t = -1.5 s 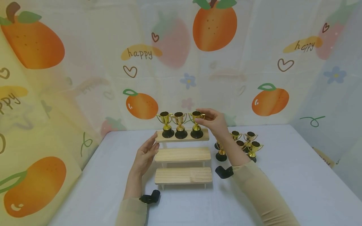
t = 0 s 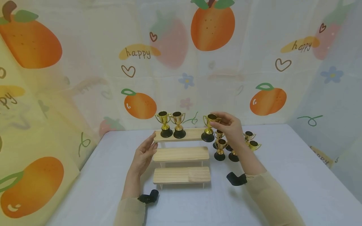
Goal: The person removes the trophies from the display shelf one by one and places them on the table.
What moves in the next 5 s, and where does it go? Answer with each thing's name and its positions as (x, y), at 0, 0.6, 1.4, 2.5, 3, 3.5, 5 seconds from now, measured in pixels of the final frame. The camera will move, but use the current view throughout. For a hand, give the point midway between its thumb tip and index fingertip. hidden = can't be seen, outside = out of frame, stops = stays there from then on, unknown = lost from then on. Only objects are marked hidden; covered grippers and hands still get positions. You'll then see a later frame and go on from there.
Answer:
small gold trophy with black base: (209, 127) (220, 132) (223, 147) (225, 157) (224, 160) stops
right hand: (207, 118) (218, 124) (221, 139) (221, 150) (221, 154) stops

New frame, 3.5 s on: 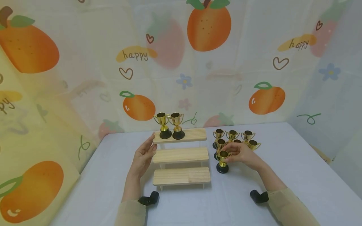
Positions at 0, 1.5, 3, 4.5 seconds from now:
right hand: (219, 156) (219, 154) (204, 127) (175, 117)

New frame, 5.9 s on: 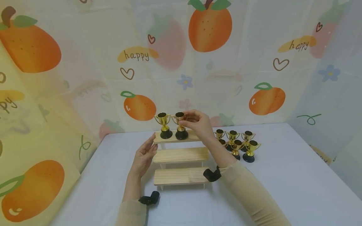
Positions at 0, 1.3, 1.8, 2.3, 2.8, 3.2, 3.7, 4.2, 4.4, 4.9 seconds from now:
small rose-gold trophy with black base: (181, 126) (210, 129) (226, 133) (237, 141) (242, 146) (244, 148) (243, 153) (242, 158) (241, 160) (240, 161)
right hand: (178, 117) (210, 121) (227, 125) (237, 133) (241, 138) (244, 140) (242, 146) (239, 151) (239, 152) (238, 154)

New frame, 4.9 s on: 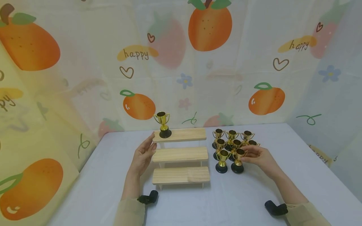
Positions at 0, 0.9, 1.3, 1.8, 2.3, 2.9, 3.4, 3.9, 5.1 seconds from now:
right hand: (237, 154) (237, 155) (237, 154) (241, 145) (233, 137) (204, 126) (179, 120) (165, 117) (159, 115)

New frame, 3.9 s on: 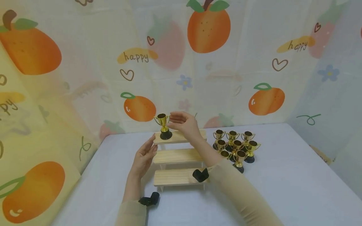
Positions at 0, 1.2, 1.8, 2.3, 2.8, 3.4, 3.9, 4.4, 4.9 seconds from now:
small gold trophy with black base: (164, 126) (165, 127) (178, 125) (197, 131) (220, 134) (245, 140) (261, 144) (262, 152) (257, 157)
right hand: (166, 119) (159, 117) (175, 116) (196, 122) (219, 124) (245, 131) (261, 135) (261, 143) (255, 149)

